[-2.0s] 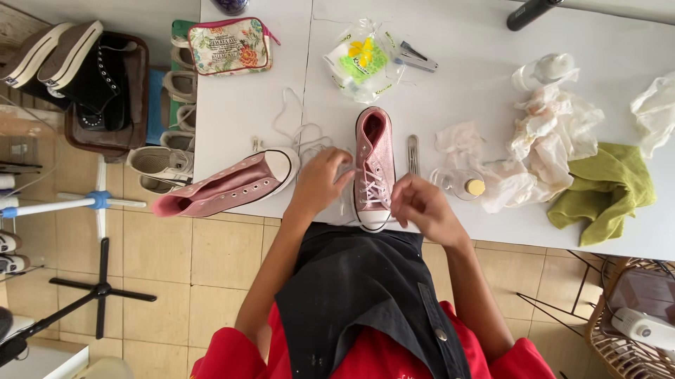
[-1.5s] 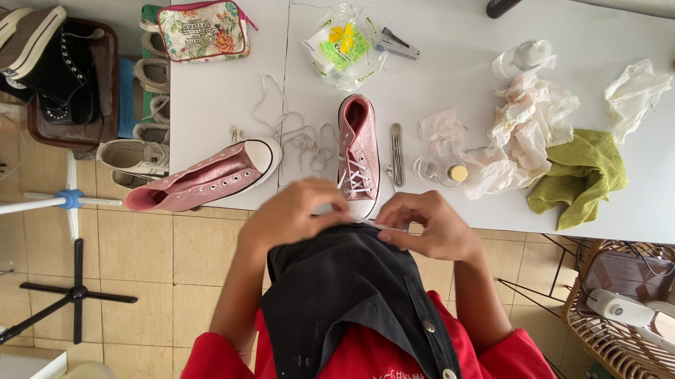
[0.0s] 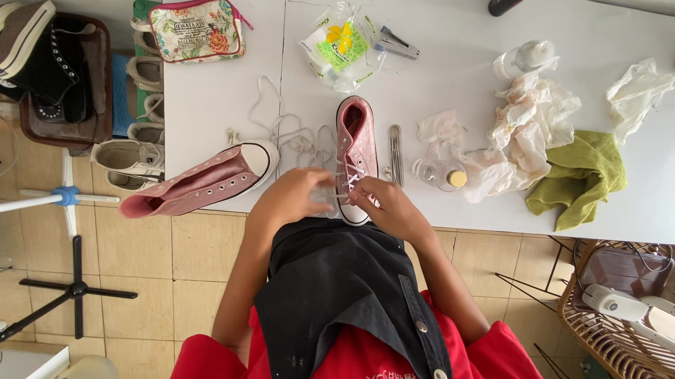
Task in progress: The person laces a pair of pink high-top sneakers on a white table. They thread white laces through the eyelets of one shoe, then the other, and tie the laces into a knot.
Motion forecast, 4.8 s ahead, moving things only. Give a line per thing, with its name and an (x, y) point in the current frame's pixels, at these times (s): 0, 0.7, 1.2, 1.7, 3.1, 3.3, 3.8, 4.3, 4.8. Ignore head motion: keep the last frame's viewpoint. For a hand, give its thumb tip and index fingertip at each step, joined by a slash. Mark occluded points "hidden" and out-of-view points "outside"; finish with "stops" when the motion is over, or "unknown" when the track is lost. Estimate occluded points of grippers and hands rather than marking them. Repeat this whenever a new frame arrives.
white shoelace: (349, 184) (355, 177) (354, 177) (355, 178) (365, 179) (370, 176) (359, 181) stops
left hand: (332, 210)/(336, 189) (356, 180)/(357, 168) (345, 169)/(348, 166) (349, 165)/(348, 166) (365, 165)/(359, 169) (361, 174)/(353, 173) (333, 192)/(327, 190) (334, 202)/(325, 191) (341, 184)/(333, 170)
right hand: (350, 195)/(353, 203) (359, 175)/(363, 182) (355, 160)/(368, 141) (364, 158)/(369, 136) (374, 164)/(374, 164) (392, 162)/(392, 164) (414, 183)/(414, 181) (370, 174)/(372, 178) (383, 200)/(384, 191)

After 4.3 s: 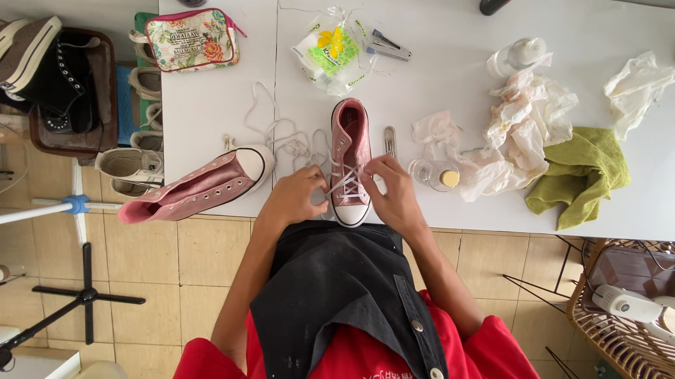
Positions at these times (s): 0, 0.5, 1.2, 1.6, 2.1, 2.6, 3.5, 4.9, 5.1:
white shoelace: (347, 182) (347, 182) (351, 181) (352, 187) (394, 287) (433, 374) outside (343, 181) (344, 179)
left hand: (329, 204)/(319, 193) (335, 185)/(326, 171) (333, 165)/(333, 160) (312, 201)/(320, 206) (258, 184)/(284, 288) unknown
right hand: (362, 175)/(364, 178) (375, 201)/(377, 191) (365, 168)/(368, 161) (381, 191)/(376, 184) (518, 199)/(494, 207) unknown

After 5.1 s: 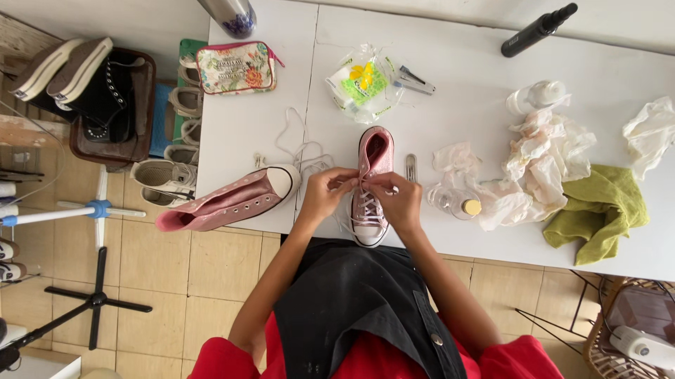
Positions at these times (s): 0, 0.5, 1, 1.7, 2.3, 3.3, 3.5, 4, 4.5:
left hand: (358, 181)/(359, 170) (304, 186)/(299, 177) (361, 184)/(360, 180) (350, 188)/(340, 174) (355, 180)/(349, 187) (356, 194)/(352, 185) (350, 201)/(352, 181) (345, 195)/(345, 173) (352, 199)/(350, 199)
right hand: (364, 185)/(366, 180) (392, 196)/(389, 177) (389, 192)/(387, 185) (380, 192)/(381, 184) (365, 185)/(371, 189) (398, 165)/(398, 160) (400, 166)/(401, 162) (371, 209)/(363, 209) (405, 247)/(403, 248)

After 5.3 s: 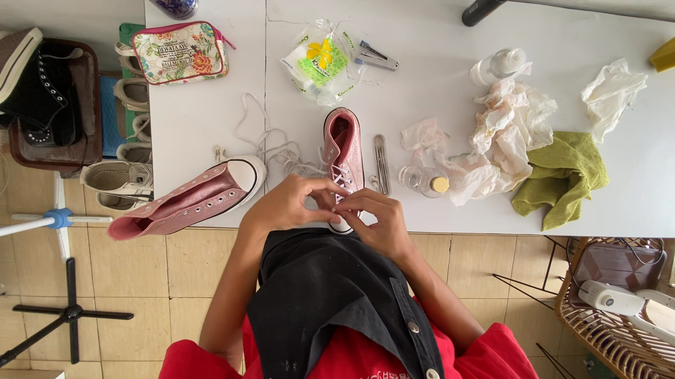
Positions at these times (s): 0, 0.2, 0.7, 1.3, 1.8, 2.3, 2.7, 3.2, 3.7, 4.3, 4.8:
white shoelace: (339, 184) (339, 185) (340, 189) (342, 184) (341, 185) (342, 186) (343, 186) (342, 186) (352, 185) (339, 186) (340, 185)
left hand: (341, 224)/(348, 201) (342, 214)/(345, 197) (338, 175)/(336, 178) (347, 158)/(347, 166) (337, 158)/(337, 166) (341, 163)/(340, 166) (348, 165)/(345, 168) (344, 165)/(340, 167) (344, 182)/(338, 179) (314, 181)/(312, 184) (319, 192)/(314, 190)
right hand: (339, 210)/(336, 209) (342, 205)/(337, 204) (349, 149)/(336, 140) (377, 143)/(376, 125) (348, 170)/(351, 164) (350, 169)/(351, 164) (353, 167)/(356, 163) (350, 170)/(353, 165) (395, 194)/(393, 191) (354, 173)/(358, 173) (356, 176)/(361, 178)

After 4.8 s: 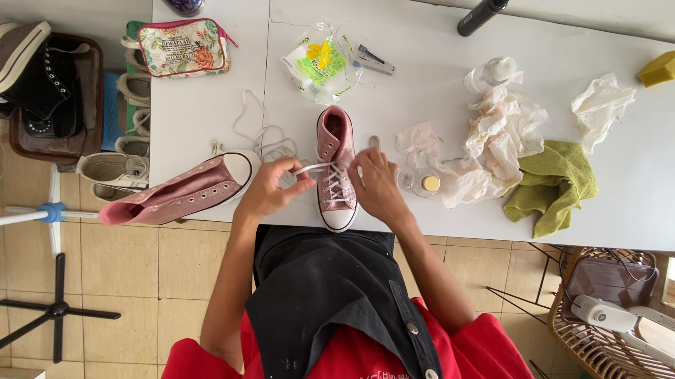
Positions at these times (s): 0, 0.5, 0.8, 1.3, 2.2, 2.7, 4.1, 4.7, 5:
white shoelace: (333, 179) (335, 183) (333, 181) (346, 191) (346, 228) (351, 248) (333, 185) (325, 180) (324, 179)
left hand: (313, 184)/(308, 182) (322, 166)/(320, 154) (313, 166)/(314, 173) (278, 199)/(307, 203) (448, 57)/outside (497, 90)/(459, 28) (333, 164)/(323, 147) (321, 161)/(320, 148) (319, 163)/(317, 148)
right hand: (350, 171)/(355, 174) (349, 178)/(353, 165) (353, 170)/(356, 172) (391, 181)/(382, 175) (457, 20)/outside (484, 48)/(530, 24) (345, 163)/(347, 162) (324, 156)/(327, 157) (322, 156)/(324, 158)

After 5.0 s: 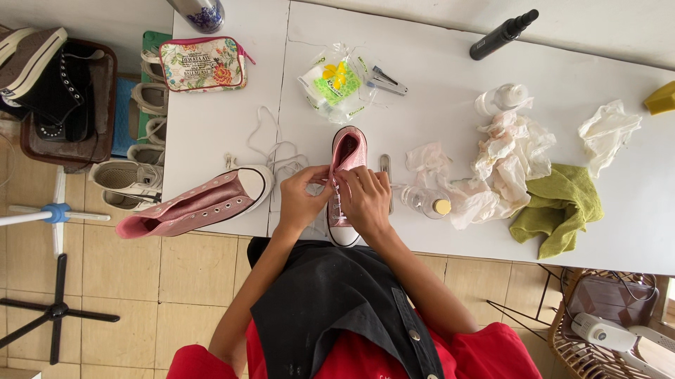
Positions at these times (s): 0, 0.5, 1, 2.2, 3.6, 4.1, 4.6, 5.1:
left hand: (333, 181)/(332, 167) (331, 171)/(329, 164) (287, 244)/(277, 235) (342, 182)/(344, 167) (354, 232)/(361, 228) (285, 181)/(282, 184) (350, 222)/(353, 208) (354, 178)/(352, 178)
right hand: (336, 175)/(339, 178) (336, 175)/(339, 173) (367, 163)/(365, 172) (367, 157)/(375, 175) (364, 236)/(359, 237) (380, 203)/(382, 208) (353, 210)/(353, 207) (377, 177)/(368, 168)

